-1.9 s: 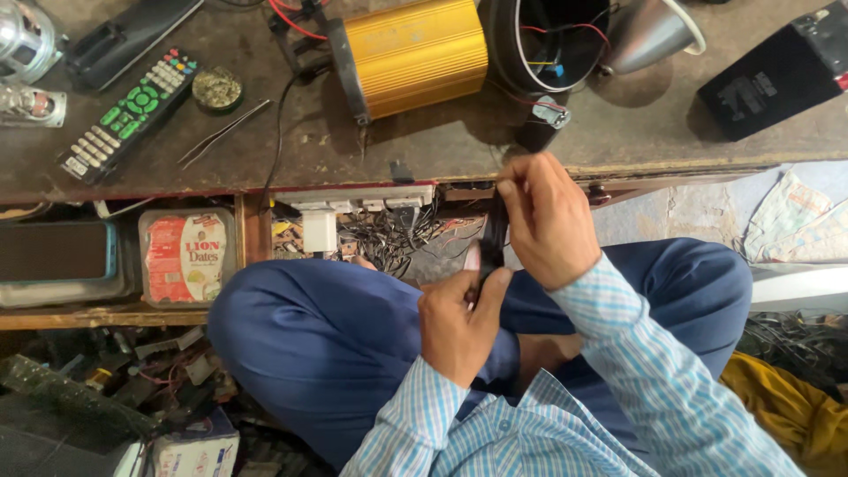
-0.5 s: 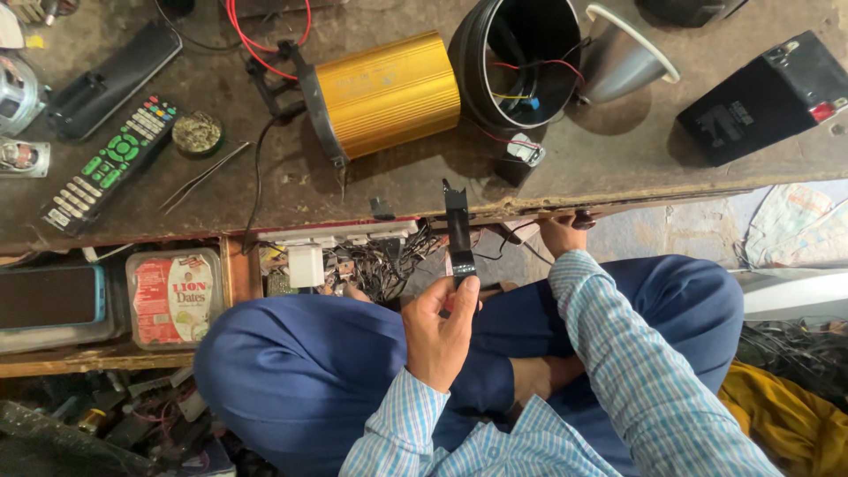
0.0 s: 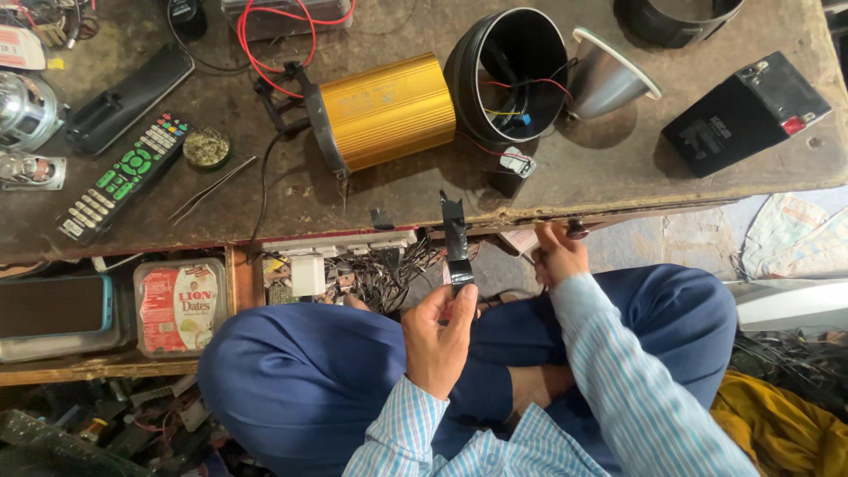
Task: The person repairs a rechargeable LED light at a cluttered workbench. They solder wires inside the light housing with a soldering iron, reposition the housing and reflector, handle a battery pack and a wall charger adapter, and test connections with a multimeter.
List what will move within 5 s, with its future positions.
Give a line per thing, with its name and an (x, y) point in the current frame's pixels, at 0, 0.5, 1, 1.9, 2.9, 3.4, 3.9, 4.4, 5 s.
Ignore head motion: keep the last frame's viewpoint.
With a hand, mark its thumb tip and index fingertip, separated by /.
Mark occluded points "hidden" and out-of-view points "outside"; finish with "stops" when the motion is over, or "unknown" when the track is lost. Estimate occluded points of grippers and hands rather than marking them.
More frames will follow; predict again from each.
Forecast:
roll of black tape: (458, 276) (445, 284) (438, 302) (359, 297) hidden hidden outside outside hidden
strip of black tape: (454, 228) (453, 228) (454, 232) (454, 228) (454, 228) (450, 226) (551, 241) (632, 284) (657, 191)
yellow-handled soldering iron: hidden (638, 359) (551, 314) (582, 250) hidden hidden hidden hidden hidden
left hand: (470, 288)/(472, 303) (457, 294)/(461, 309) (451, 298)/(449, 327) (373, 348)/(361, 332) unknown
right hand: (536, 216)/(531, 226) (683, 399)/(671, 386) (581, 344)/(590, 317) (591, 278)/(603, 272) (496, 244)/(501, 229) (463, 236)/(439, 209) (600, 248)/(624, 217) (737, 285)/(767, 249) (778, 180)/(811, 141)

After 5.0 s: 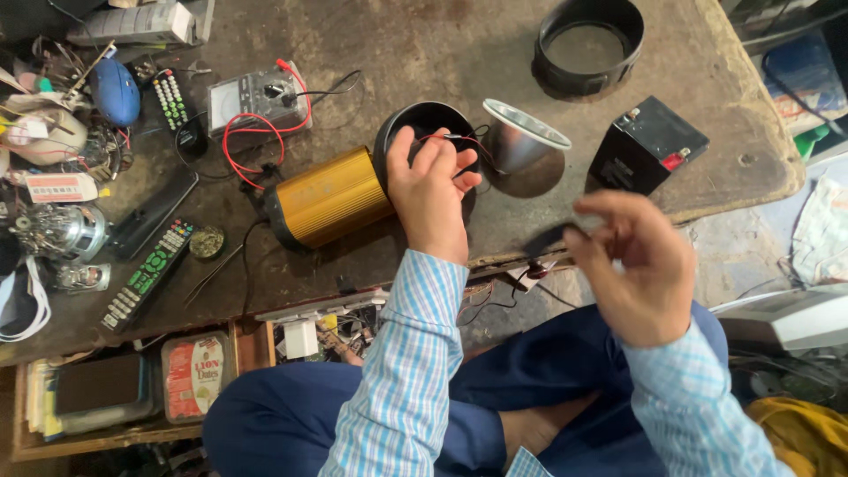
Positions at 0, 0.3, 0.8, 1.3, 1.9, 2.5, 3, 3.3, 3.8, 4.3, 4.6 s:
strip of black tape: (547, 240) (472, 93) (442, 91) (422, 117) (437, 126) (423, 145) (423, 147) (424, 148) (425, 158) stops
thin red and black lamp wires: (453, 138) (455, 141) (448, 150) (451, 151) (450, 154) (448, 157) (446, 161) stops
left hand: (445, 145)/(413, 130) (423, 159)/(410, 129) (387, 172)/(382, 152) (373, 152)/(377, 155) (369, 162)/(373, 165) (366, 166)/(368, 166) (369, 168)/(367, 164) (375, 171)/(381, 165) (379, 163)/(380, 155) stops
right hand: (571, 240)/(584, 206) (462, 84)/(469, 62) (420, 100)/(423, 77) (398, 130)/(390, 114) (400, 130)/(389, 122) (384, 142)/(375, 141) (385, 146)/(375, 135) (390, 151)/(380, 135) (408, 191)/(379, 168) (422, 188)/(393, 172) (426, 182)/(407, 168)

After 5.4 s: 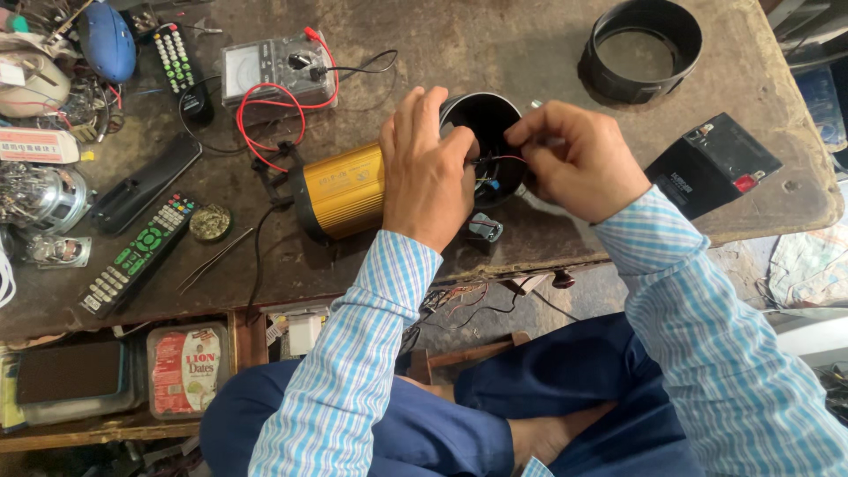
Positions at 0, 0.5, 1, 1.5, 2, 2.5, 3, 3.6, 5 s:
strip of black tape: (496, 143) (496, 137) (508, 125) (514, 123) (517, 129) (513, 156) (510, 152) (536, 142) (527, 152)
thin red and black lamp wires: (493, 158) (494, 158) (493, 161) (510, 152) (512, 151) (510, 157) (513, 152) (533, 153) (528, 160)
left hand: (463, 168)/(463, 157) (471, 160)/(472, 153) (471, 169)/(472, 158) (484, 172)/(476, 148) (474, 154)/(490, 80) (485, 157)/(503, 74) (506, 159)/(507, 86) (509, 164)/(509, 162) (508, 168)/(507, 163)
right hand: (532, 151)/(520, 142) (487, 128)/(490, 128) (505, 147)/(511, 100) (527, 125)/(532, 78) (528, 137)/(526, 76) (549, 177)/(543, 132) (533, 170)/(528, 157) (557, 141)/(565, 128) (541, 113)/(556, 101)

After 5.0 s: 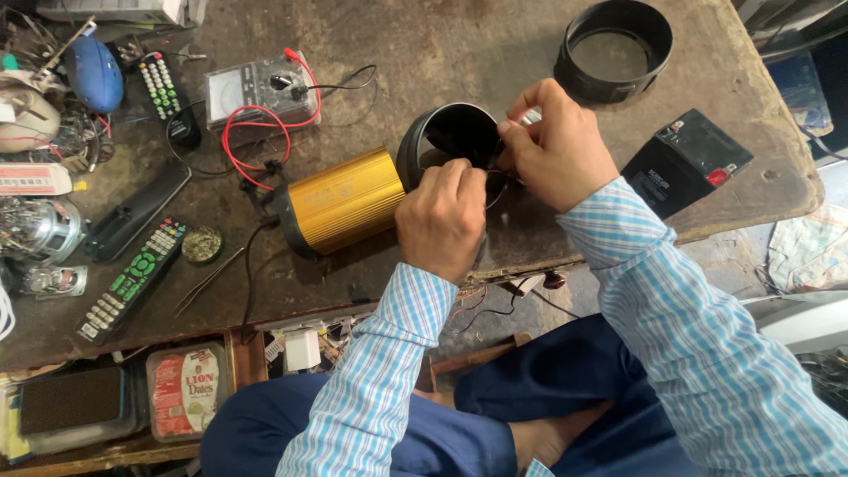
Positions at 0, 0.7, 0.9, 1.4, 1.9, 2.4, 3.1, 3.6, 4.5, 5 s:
strip of black tape: (494, 162) (489, 170) (489, 168) (486, 171) (491, 174) (490, 171) (496, 156) (485, 187) (484, 173) (490, 182)
left hand: (475, 179)/(473, 174) (477, 188)/(475, 180) (476, 187)/(476, 183) (479, 194)/(479, 186) (482, 194)/(482, 186) (483, 196)/(484, 188) (478, 190)/(483, 169) (467, 184)/(477, 144) (469, 171)/(474, 148) (483, 192)/(456, 170)
right hand: (504, 124)/(517, 111) (496, 149)/(524, 121) (489, 150)/(514, 120) (486, 149)/(517, 109) (487, 150)/(513, 113) (490, 150)/(512, 111) (513, 146)/(530, 82) (502, 192)/(513, 152) (496, 181)/(498, 165) (505, 186)/(508, 169)

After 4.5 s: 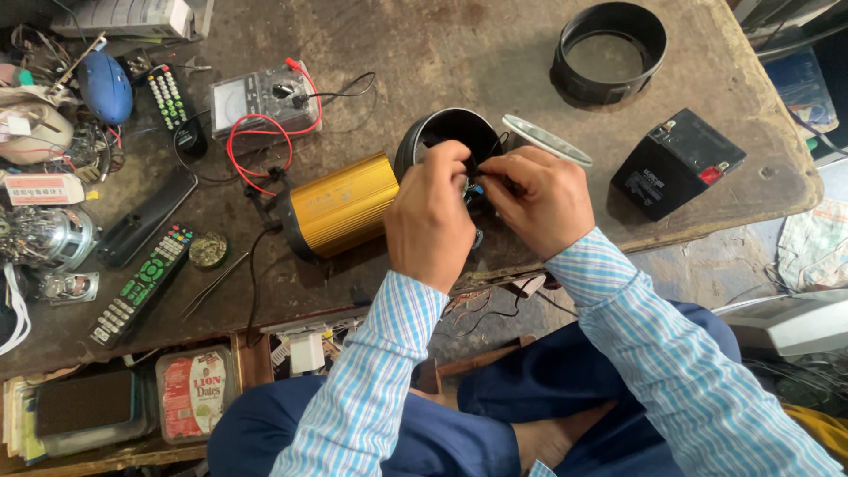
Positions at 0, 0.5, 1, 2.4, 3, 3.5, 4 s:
thin red and black lamp wires: (474, 178) (477, 181) (479, 177) (479, 177) (485, 178) (513, 172) (530, 187)
left hand: (458, 173)/(461, 151) (473, 193)/(447, 173) (483, 180)/(452, 162) (475, 183)/(435, 153) (472, 183)/(480, 160) (488, 180)/(484, 187) (511, 187)/(502, 180)
right hand: (486, 183)/(488, 167) (494, 187)/(496, 170) (505, 210)/(496, 187) (505, 185)/(507, 168) (495, 181)/(493, 170) (515, 179)/(534, 163) (570, 199)/(583, 207)

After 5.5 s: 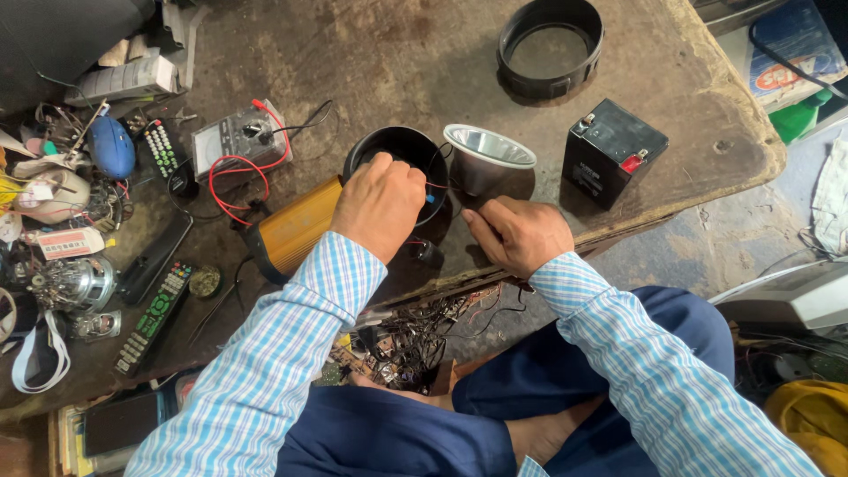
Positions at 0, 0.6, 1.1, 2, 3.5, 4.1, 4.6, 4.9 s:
thin red and black lamp wires: (436, 186) (431, 192) (431, 182) (439, 186) (448, 187) stops
left hand: (409, 187)/(407, 189) (416, 191)/(403, 191) (402, 184)/(403, 185) (428, 197)/(415, 191) (436, 178)/(428, 179) (434, 185)/(435, 189) (444, 181)/(421, 180) (424, 179)/(425, 180)

